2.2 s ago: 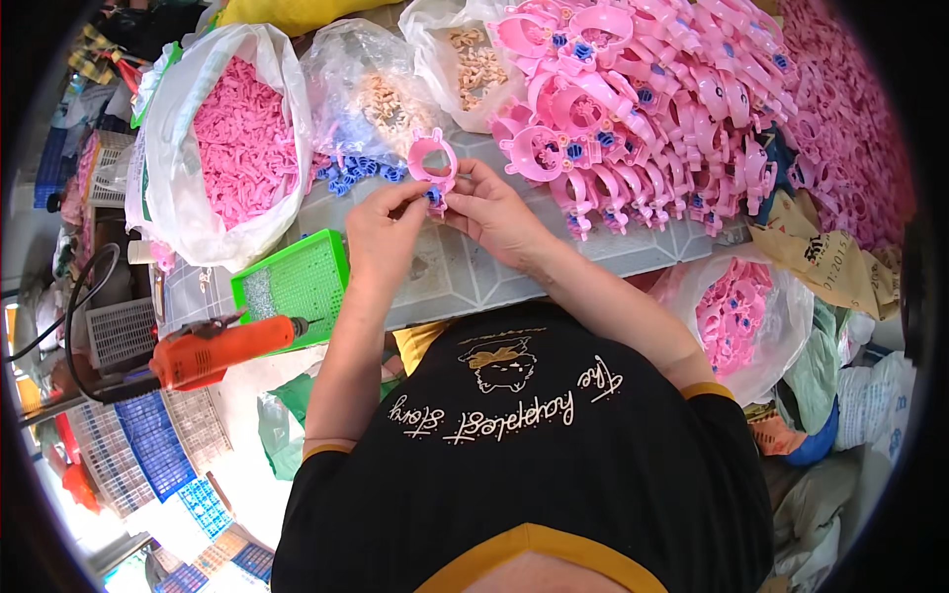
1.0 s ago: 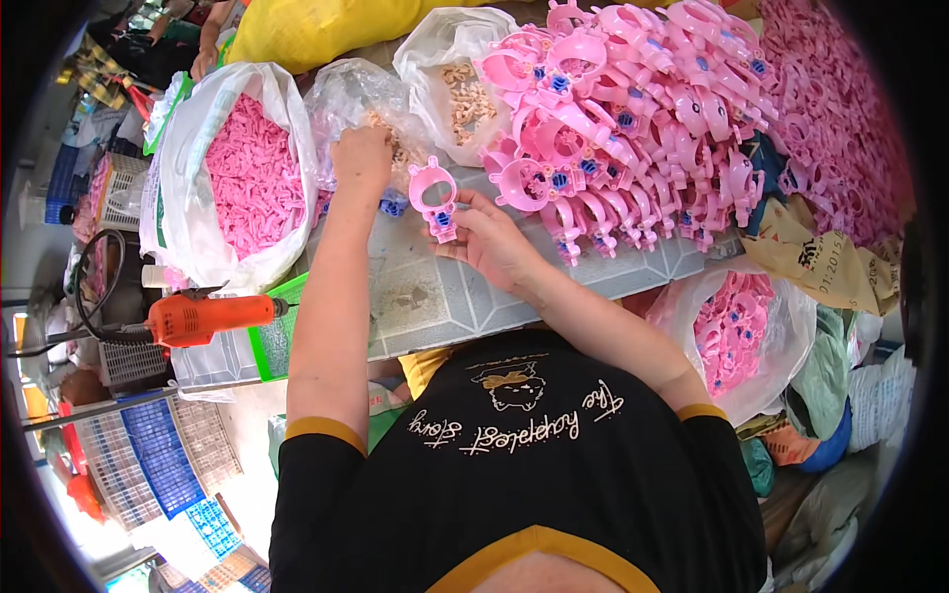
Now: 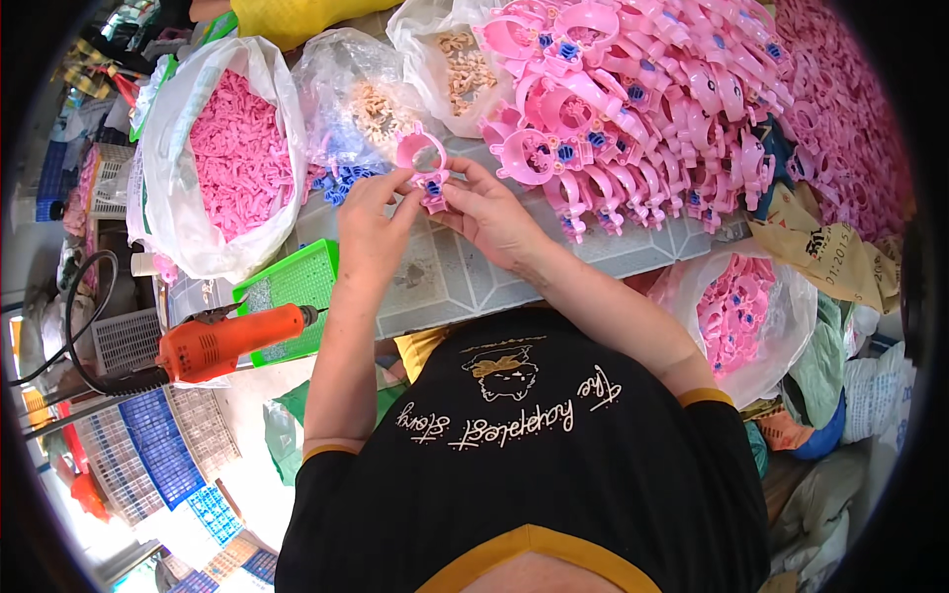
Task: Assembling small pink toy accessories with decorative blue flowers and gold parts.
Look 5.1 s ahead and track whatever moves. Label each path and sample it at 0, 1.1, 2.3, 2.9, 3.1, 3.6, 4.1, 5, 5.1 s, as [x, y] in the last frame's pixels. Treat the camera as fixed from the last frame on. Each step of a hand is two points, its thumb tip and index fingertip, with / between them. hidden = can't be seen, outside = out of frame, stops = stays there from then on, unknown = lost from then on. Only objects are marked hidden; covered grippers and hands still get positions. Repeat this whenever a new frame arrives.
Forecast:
pink ring-shaped toy shell: [424, 165] [425, 160] [414, 192] [422, 199] [429, 195] [416, 197] [422, 204] [432, 210] [433, 210]
small blue plastic gear: [433, 188] [432, 187] [420, 206] [423, 206] [430, 199] [425, 207] [426, 208] stops
small beige plastic piece: hidden hidden [457, 81] [447, 105] [430, 163] [423, 188] [420, 193] hidden hidden
left hand: [416, 191]/[412, 177] [419, 187]/[420, 175] [453, 77]/[457, 70] [444, 109]/[436, 84] [418, 173]/[411, 142] [410, 195]/[408, 178] [407, 199]/[407, 181] [418, 206]/[414, 199] [420, 205]/[417, 198]
right hand: [446, 185]/[434, 162] [445, 181]/[433, 163] [428, 192]/[418, 185] [432, 192]/[419, 184] [441, 185]/[421, 180] [442, 185]/[417, 187] [445, 181]/[415, 192] [447, 183]/[422, 201] [447, 183]/[422, 199]

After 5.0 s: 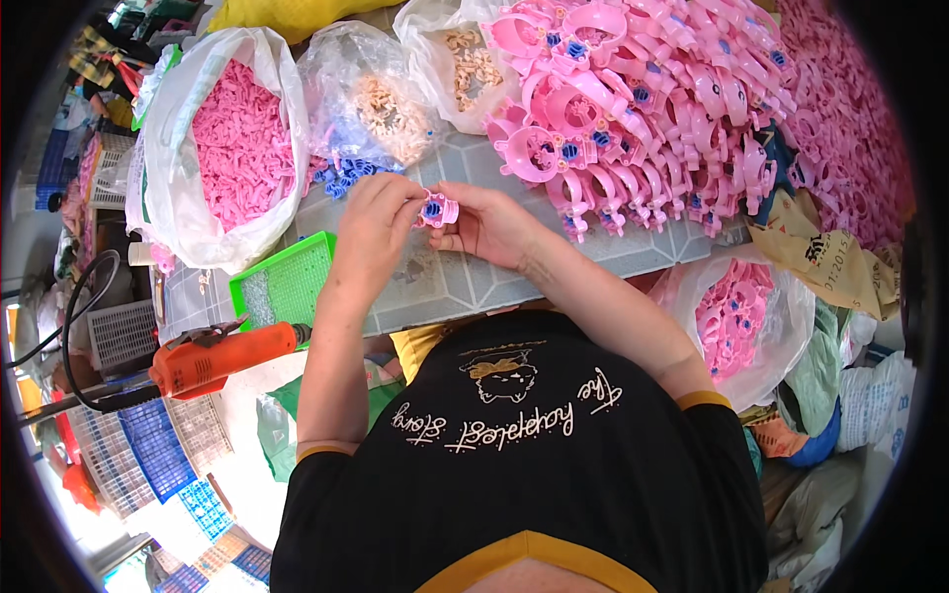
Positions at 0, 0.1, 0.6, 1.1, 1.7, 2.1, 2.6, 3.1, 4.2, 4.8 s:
pink ring-shaped toy shell: [433, 208] [433, 207] [421, 192] [430, 177] [450, 205] [474, 293] [469, 306] [466, 307] [457, 224] [462, 259]
small pink plastic limb: hidden hidden hidden hidden [392, 190] [469, 240] [470, 242] [469, 245] hidden hidden
left hand: [418, 203]/[415, 196] [421, 202]/[417, 195] [346, 178]/[339, 172] [267, 175]/[256, 171] [382, 195]/[388, 179] [445, 247]/[450, 226] [451, 248]/[456, 230] [449, 251]/[451, 231] [278, 170]/[276, 169] [445, 230]/[454, 214]
right hand: [448, 181]/[422, 199] [448, 181]/[422, 197] [436, 212]/[420, 194] [436, 189]/[425, 178] [453, 231]/[456, 197] [493, 282]/[489, 273] [492, 289]/[484, 280] [490, 284]/[482, 279] [479, 234]/[464, 202] [502, 260]/[476, 250]

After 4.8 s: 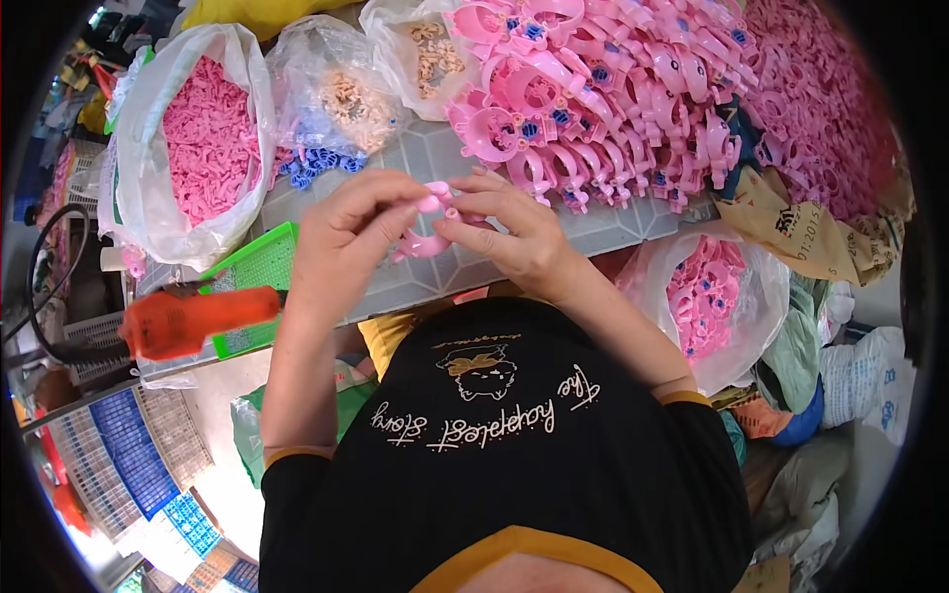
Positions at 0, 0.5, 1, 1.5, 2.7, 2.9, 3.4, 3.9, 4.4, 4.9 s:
pink ring-shaped toy shell: [424, 234] [431, 239] [432, 240] [436, 222] [606, 78] [622, 83] [645, 104] [666, 115] [643, 109] [643, 109]
left hand: [406, 205]/[415, 189] [425, 221]/[432, 198] [427, 225]/[431, 203] [429, 227]/[433, 203] [435, 240]/[437, 230] [440, 243]/[442, 234] [441, 243]/[443, 234] [445, 247]/[447, 240] [453, 261]/[457, 253] [334, 177]/[339, 169]
right hand: [465, 237]/[438, 226] [467, 245]/[445, 227] [468, 240]/[439, 228] [468, 242]/[447, 219] [618, 110]/[637, 87] [624, 109]/[654, 91] [635, 120]/[664, 98] [679, 121]/[693, 106] [750, 135]/[762, 143] [806, 155]/[813, 158]

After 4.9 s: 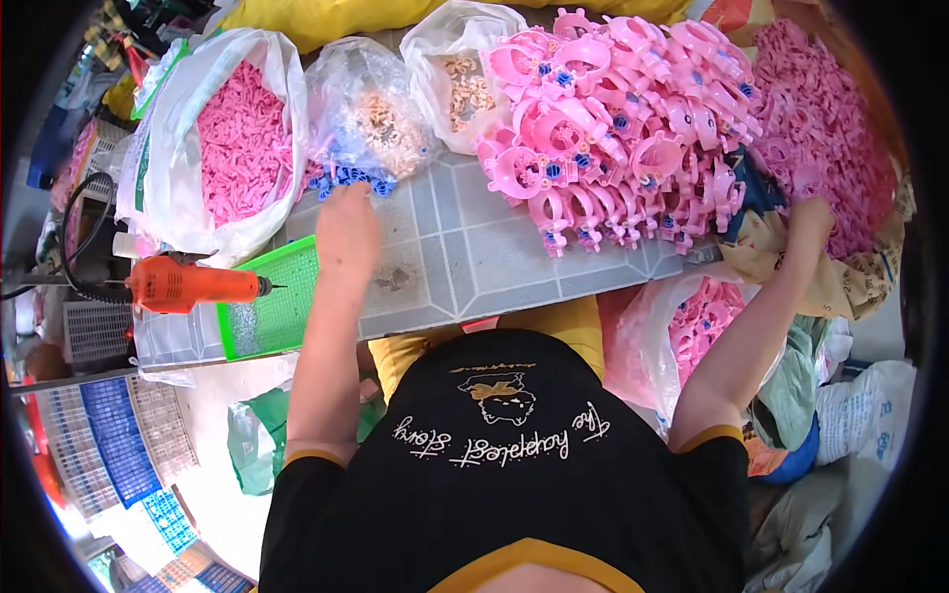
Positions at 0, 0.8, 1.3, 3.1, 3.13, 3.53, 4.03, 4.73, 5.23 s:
pink ring-shaped toy shell: [808, 178] [419, 196] [422, 185] [403, 214] [404, 213] [398, 215] [410, 183] stops
small blue plastic gear: hidden [410, 225] [425, 214] [415, 233] [415, 233] [413, 235] [420, 204] stops
left hand: [363, 198]/[368, 190] [400, 234]/[398, 210] [420, 236]/[421, 203] [357, 143]/[352, 127] [358, 138]/[356, 121] [388, 131]/[387, 123] [387, 196]/[383, 186] [399, 208]/[394, 189] [401, 206]/[399, 198]
right hand: [805, 196]/[811, 199] [430, 220]/[406, 201] [434, 206]/[415, 192] [418, 217]/[407, 215] [418, 217]/[406, 216] [416, 221]/[405, 218] [432, 191]/[415, 186] [430, 199]/[418, 188] [427, 205]/[421, 190]

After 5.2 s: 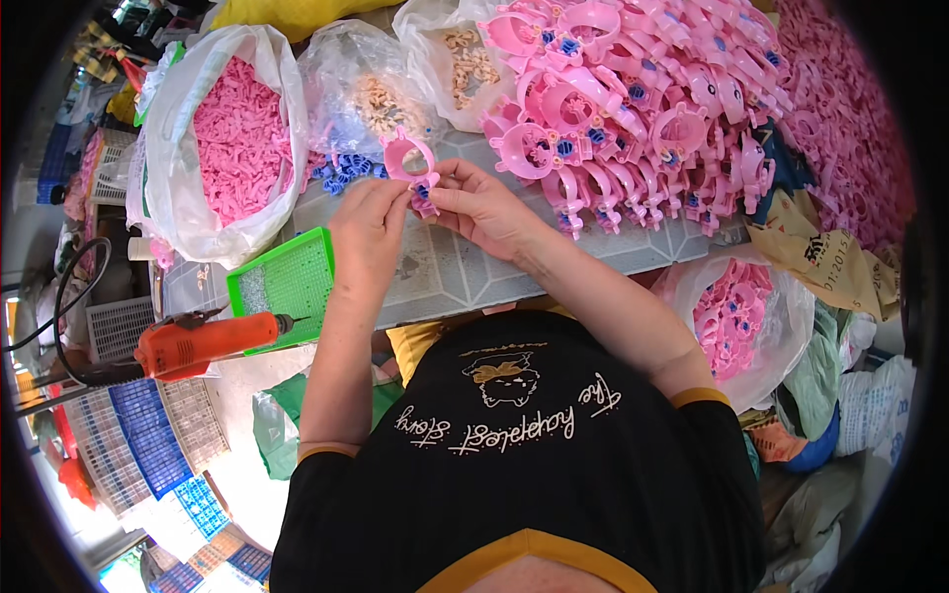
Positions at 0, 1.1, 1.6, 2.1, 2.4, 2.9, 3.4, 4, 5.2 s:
pink ring-shaped toy shell: [412, 166] [422, 211] [419, 202] [419, 200] [416, 177] [417, 189] [433, 201] [436, 209] [427, 192]
small blue plastic gear: [421, 191] [419, 207] [419, 202] [420, 200] [426, 191] [426, 198] [434, 204] [433, 209] hidden
small beige plastic piece: hidden hidden hidden [450, 81] [415, 168] [421, 180] [421, 196] hidden hidden
left hand: [405, 193]/[402, 185] [440, 91]/[447, 79] [443, 90]/[453, 85] [442, 84]/[439, 77] [397, 173]/[399, 159] [409, 190]/[413, 174] [413, 201]/[417, 189] [416, 210]/[419, 194] [252, 178]/[255, 173]
right hand: [432, 191]/[426, 174] [426, 189]/[415, 190] [424, 184]/[417, 186] [428, 183]/[417, 187] [442, 168]/[420, 177] [440, 171]/[421, 184] [445, 170]/[423, 194] [443, 182]/[423, 198] [431, 211]/[433, 200]

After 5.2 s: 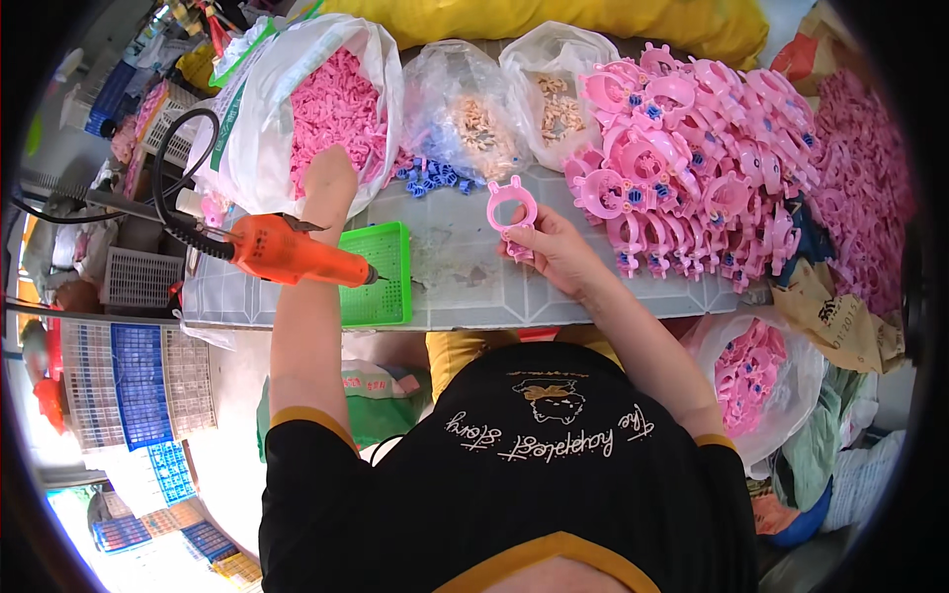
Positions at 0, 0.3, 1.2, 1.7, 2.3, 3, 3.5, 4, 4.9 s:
pink ring-shaped toy shell: [512, 212] [517, 212] [570, 235] [546, 283] [541, 295] [532, 297] [519, 252] [531, 239] [529, 258]
small pink plastic limb: hidden [361, 149] [493, 206] [506, 207] [554, 249] [547, 256] hidden hidden hidden
left hand: [336, 160]/[338, 157] [356, 157]/[356, 151] [484, 202]/[481, 192] [505, 211]/[505, 210] [532, 254]/[544, 237] [538, 268]/[542, 257] [346, 147]/[343, 149] [339, 155]/[338, 151] [530, 236]/[536, 224]
right hand: [513, 228]/[514, 220] [516, 230]/[517, 221] [560, 261]/[576, 230] [573, 283]/[572, 268] [558, 298]/[561, 286] [551, 297]/[551, 284] [528, 273]/[523, 241] [549, 254]/[543, 227] [553, 276]/[538, 253]

